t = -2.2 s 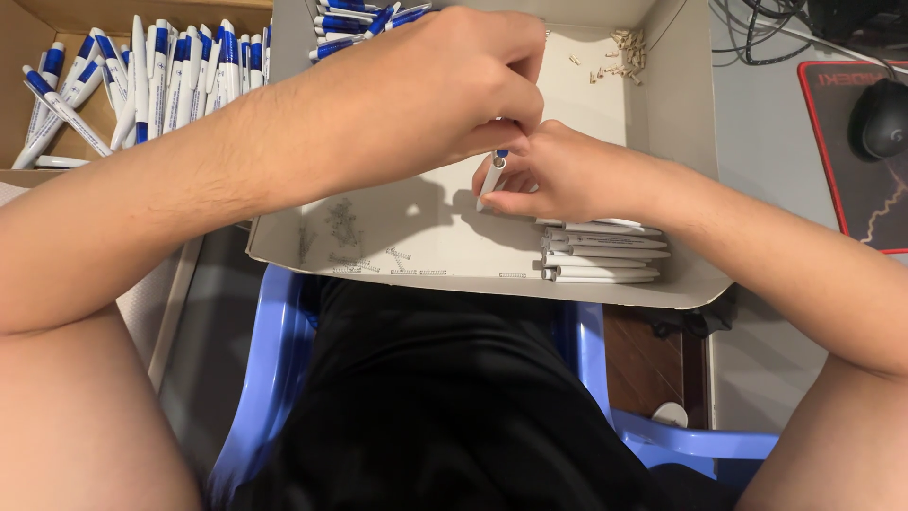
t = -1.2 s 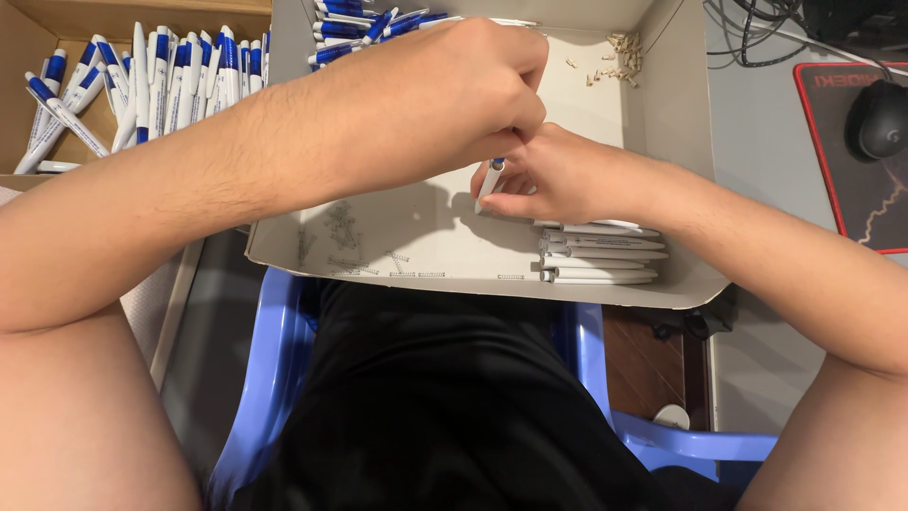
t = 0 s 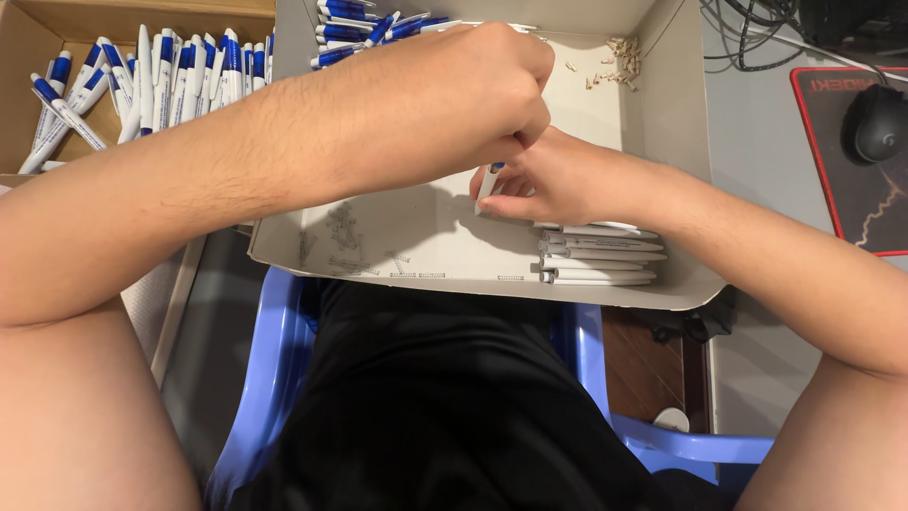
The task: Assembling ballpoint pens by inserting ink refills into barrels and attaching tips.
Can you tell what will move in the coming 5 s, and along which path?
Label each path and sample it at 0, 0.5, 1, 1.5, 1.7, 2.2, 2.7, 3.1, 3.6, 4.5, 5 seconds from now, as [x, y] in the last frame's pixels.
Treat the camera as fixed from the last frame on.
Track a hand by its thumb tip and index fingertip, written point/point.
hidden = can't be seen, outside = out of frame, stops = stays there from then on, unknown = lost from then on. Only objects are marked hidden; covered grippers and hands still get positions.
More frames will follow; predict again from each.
white ballpoint pen with blue top: [490, 179] [488, 183] [490, 180] [487, 181] [486, 184] [488, 183] [488, 179] [479, 145] [490, 119] [506, 122] [490, 144]
left hand: [468, 125]/[457, 159] [459, 127]/[452, 157] [474, 129]/[467, 161] [461, 127]/[452, 156] [458, 125]/[455, 155] [487, 139]/[457, 157] [513, 153]/[498, 166] [494, 129]/[474, 124] [484, 131]/[477, 123] [469, 125]/[464, 147] [442, 164]/[465, 140]
right hand: [486, 206]/[463, 181] [485, 207]/[477, 204] [487, 207]/[466, 183] [487, 206]/[475, 200] [485, 207]/[477, 204] [486, 206]/[476, 201] [483, 208]/[476, 195] [478, 179]/[491, 194] [509, 127]/[519, 138] [590, 139]/[587, 128] [587, 150]/[581, 150]

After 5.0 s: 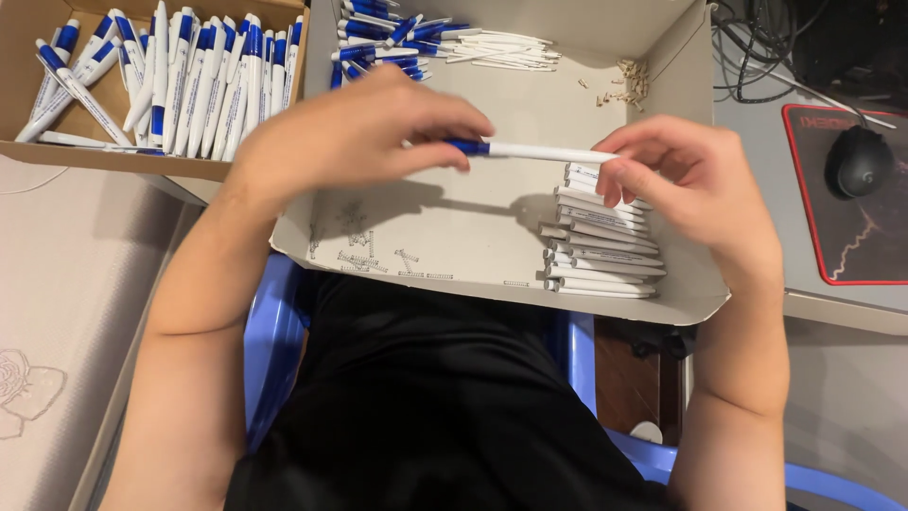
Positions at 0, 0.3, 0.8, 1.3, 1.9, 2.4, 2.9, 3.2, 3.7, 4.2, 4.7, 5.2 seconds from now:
white ballpoint pen with blue top: [514, 150] [500, 165] [506, 175] [505, 171] [504, 172] [505, 177] [503, 184] [500, 187] stops
left hand: [467, 167]/[490, 144] [453, 178]/[453, 166] [466, 185]/[468, 179] [466, 178]/[463, 178] [464, 179]/[464, 180] [465, 182]/[462, 185] [464, 188]/[461, 189] stops
right hand: [607, 164]/[601, 163] [588, 178]/[581, 182] [596, 169]/[598, 210] [587, 180]/[596, 227] [580, 185]/[572, 196] [574, 194]/[572, 193] [568, 208]/[565, 197] [574, 194]/[589, 235] [577, 194]/[591, 234] [572, 193]/[581, 227] [573, 198]/[574, 223] [572, 196]/[571, 224]

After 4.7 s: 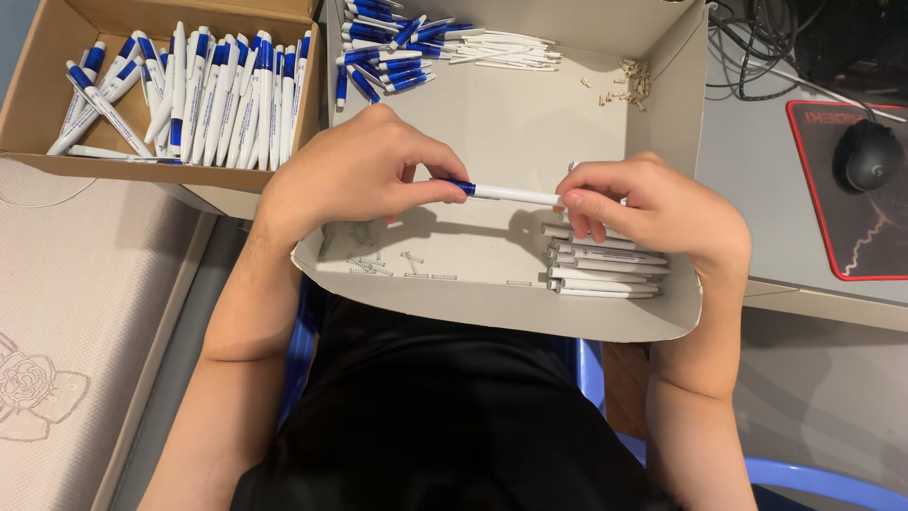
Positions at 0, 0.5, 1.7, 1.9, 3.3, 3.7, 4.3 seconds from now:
white ballpoint pen with blue top: [497, 192] [495, 191] [493, 195] [492, 196] [415, 15] [330, 46] [254, 73]
left hand: [461, 196]/[457, 199] [460, 194]/[457, 197] [448, 202]/[462, 199] [446, 200]/[460, 198] [333, 10]/[329, 2] unknown
right hand: [570, 198]/[572, 223] [569, 196]/[569, 224] [566, 205]/[555, 215] [567, 205]/[555, 217] [561, 219]/[558, 236] [579, 219]/[570, 220] [583, 227]/[587, 228]

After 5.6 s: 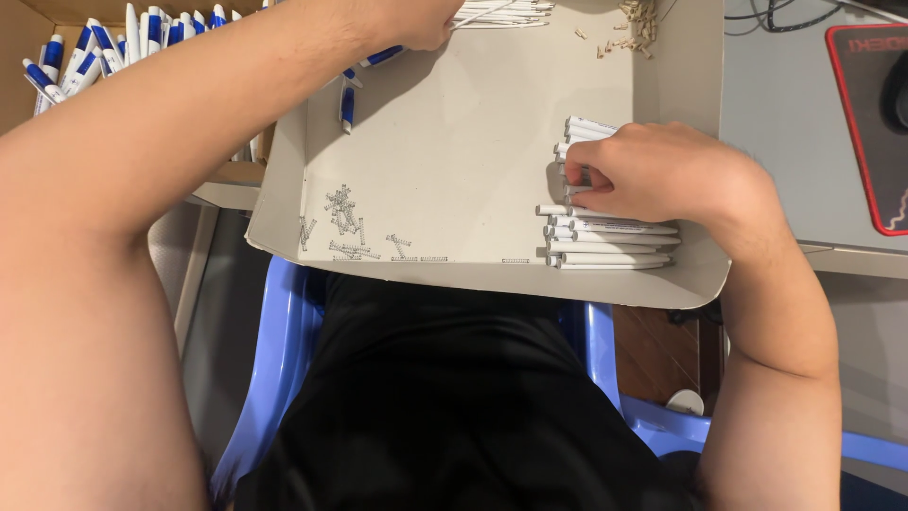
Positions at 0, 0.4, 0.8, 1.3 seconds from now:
thin white ink refill: hidden hidden [601, 114] [581, 148]
right hand: [585, 196]/[593, 196] [568, 144]/[558, 141] [571, 110]/[529, 132] [559, 151]/[553, 186]

